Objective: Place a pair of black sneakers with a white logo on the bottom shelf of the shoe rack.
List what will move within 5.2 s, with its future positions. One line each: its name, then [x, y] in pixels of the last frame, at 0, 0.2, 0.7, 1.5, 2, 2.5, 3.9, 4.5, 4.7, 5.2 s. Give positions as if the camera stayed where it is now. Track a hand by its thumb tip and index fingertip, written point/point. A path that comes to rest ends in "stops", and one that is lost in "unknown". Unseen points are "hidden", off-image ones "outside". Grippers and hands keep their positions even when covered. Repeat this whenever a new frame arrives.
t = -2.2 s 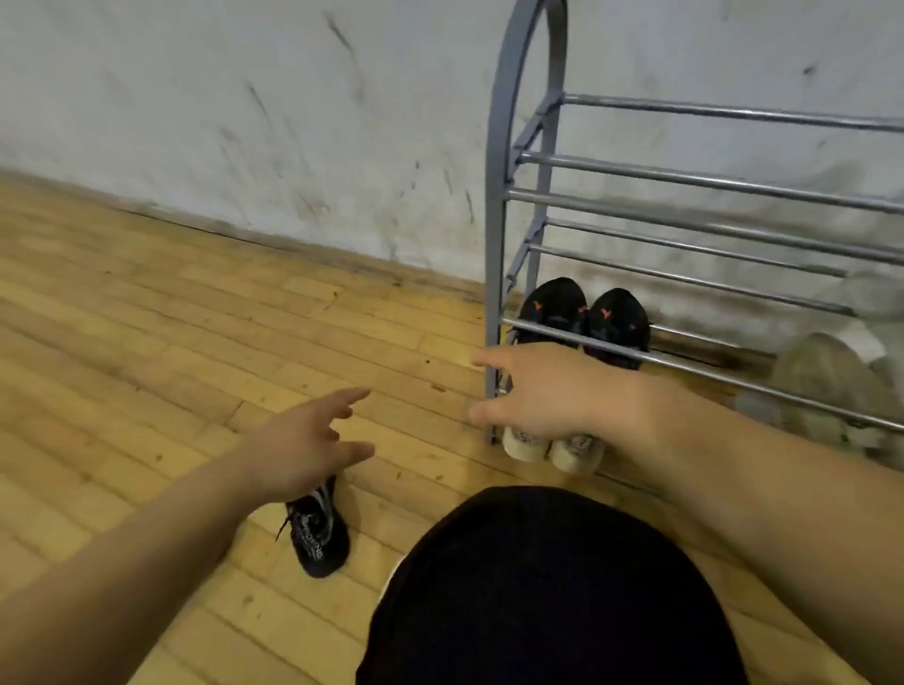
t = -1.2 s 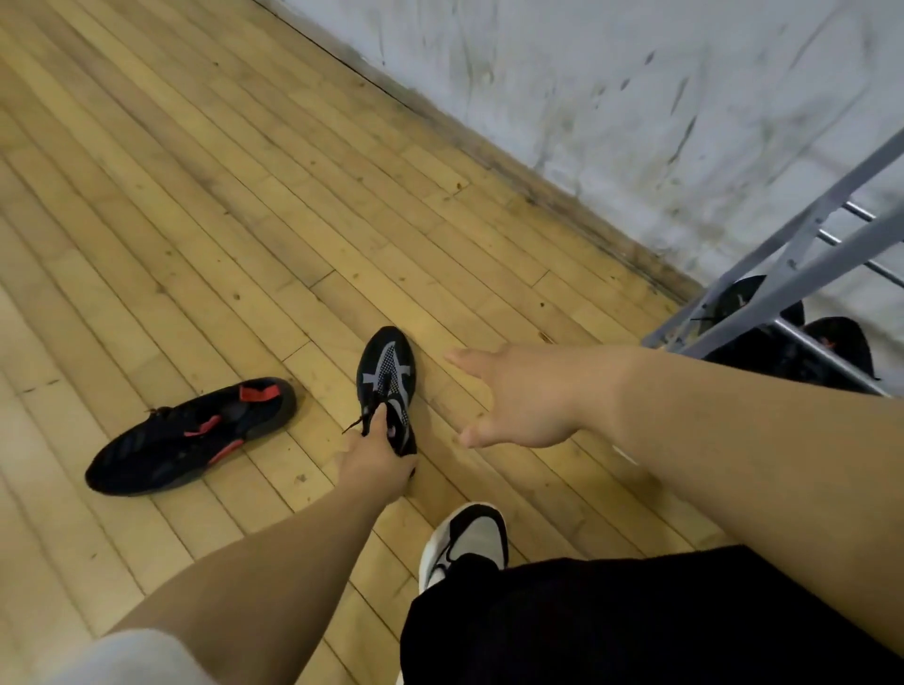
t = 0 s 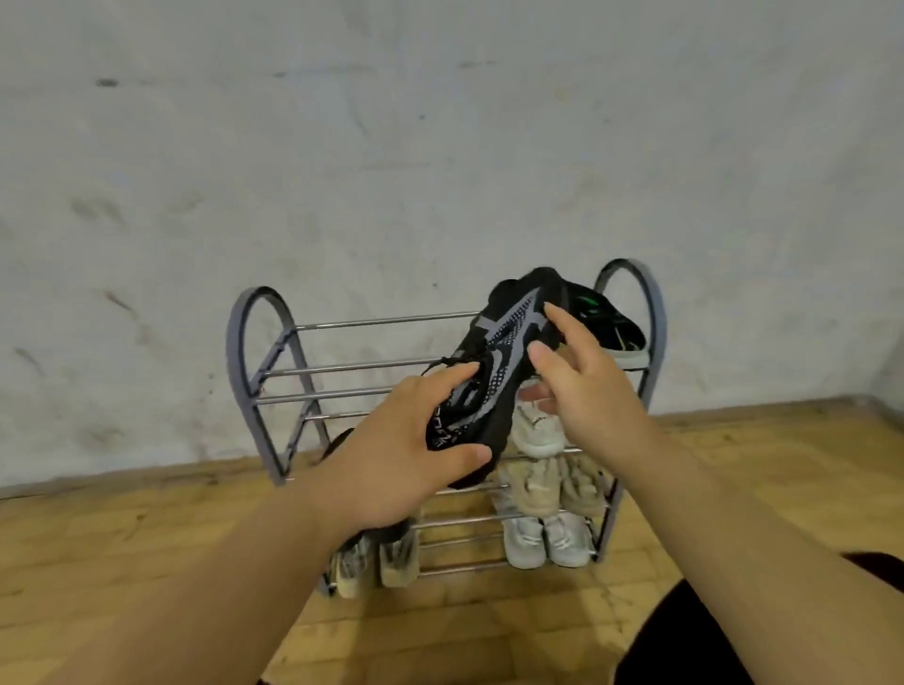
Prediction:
black sneaker with white logo: [497, 370] [585, 363] outside [769, 535] [854, 386] [374, 253] [344, 428] [388, 404] [389, 407] [323, 416]
black sneaker with white logo: hidden hidden outside [747, 677] [862, 483] [526, 238] [437, 417] [447, 396] [443, 401] [373, 410]
left hand: [490, 444]/[479, 351] [572, 448]/[560, 348] outside/[902, 427] [744, 553]/[753, 507] [811, 440]/[791, 353] [386, 329]/[340, 252] [363, 464]/[332, 427] [420, 458]/[376, 418] [420, 462]/[375, 417] [357, 466]/[314, 439]
right hand: [530, 346]/[543, 298] [609, 339]/[618, 287] outside outside [792, 505]/[893, 490] [498, 311]/[555, 215] [436, 451]/[455, 396] [428, 438]/[458, 397] [429, 445]/[452, 396] [352, 450]/[382, 403]

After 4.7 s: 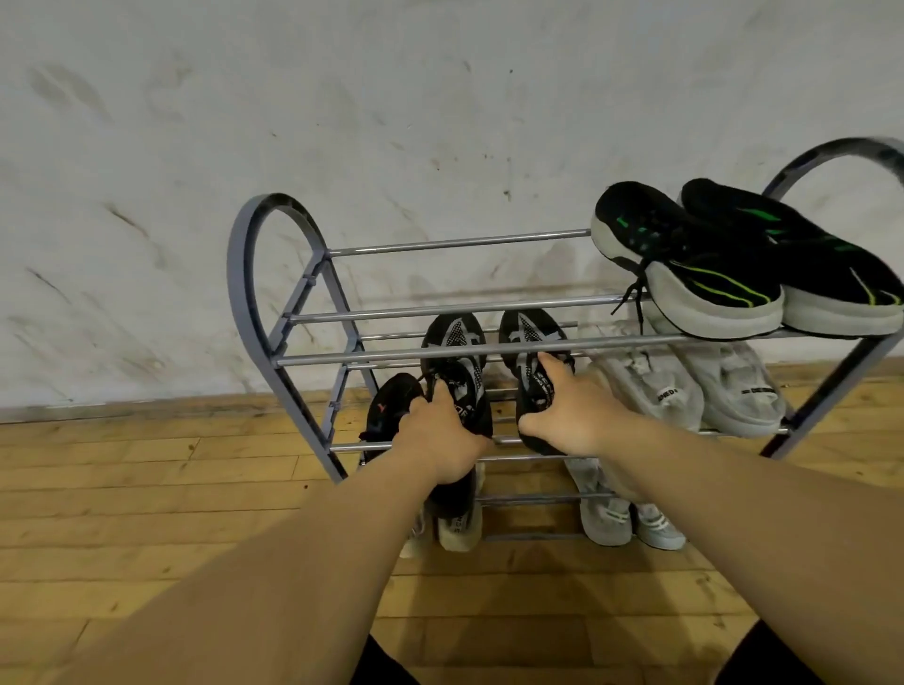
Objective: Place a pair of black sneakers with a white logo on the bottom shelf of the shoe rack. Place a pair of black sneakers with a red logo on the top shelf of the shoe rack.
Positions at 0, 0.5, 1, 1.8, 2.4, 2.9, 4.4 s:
black sneaker with white logo: [456, 367] [375, 376] [369, 379] [366, 402] stops
black sneaker with white logo: [537, 367] [442, 373] [434, 375] [440, 380] stops
left hand: [496, 438]/[435, 374] [416, 441]/[360, 399] [374, 440]/[362, 405] outside outside outside outside
right hand: [513, 423]/[538, 349] [409, 422]/[444, 357] [418, 432]/[432, 359] outside outside outside outside

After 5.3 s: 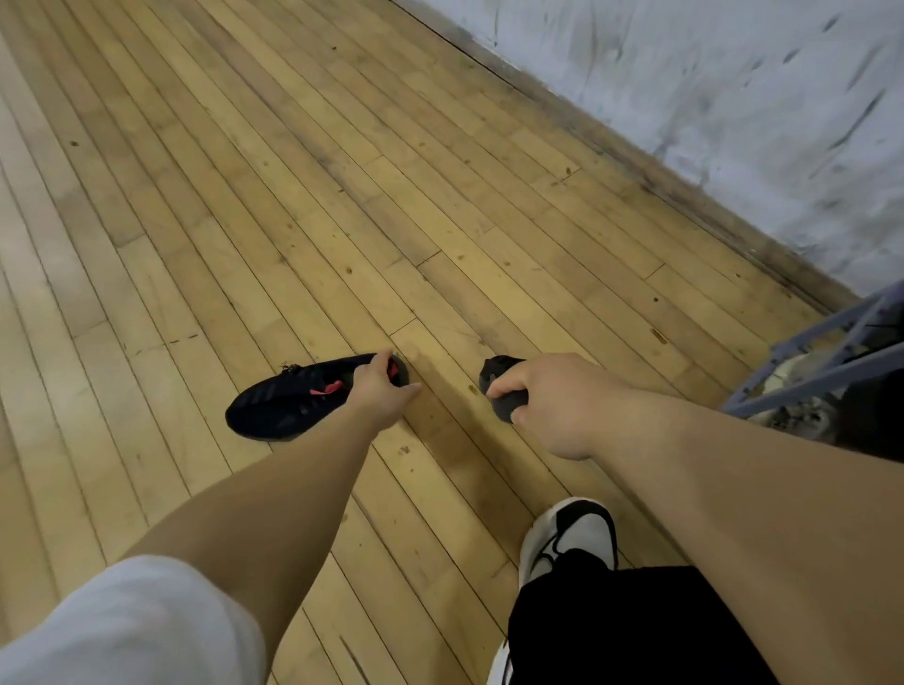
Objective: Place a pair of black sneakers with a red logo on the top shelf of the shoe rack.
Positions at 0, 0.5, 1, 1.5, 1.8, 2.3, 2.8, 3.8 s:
black sneaker with red logo: [506, 387] [508, 400] [550, 400] hidden hidden hidden hidden hidden
black sneaker with red logo: [314, 397] [361, 428] [380, 431] hidden hidden hidden hidden hidden
left hand: [420, 381]/[389, 347] [438, 507]/[407, 445] [427, 439]/[407, 403] unknown
right hand: [532, 408]/[484, 390] [534, 425]/[487, 406] [577, 418]/[528, 400] unknown

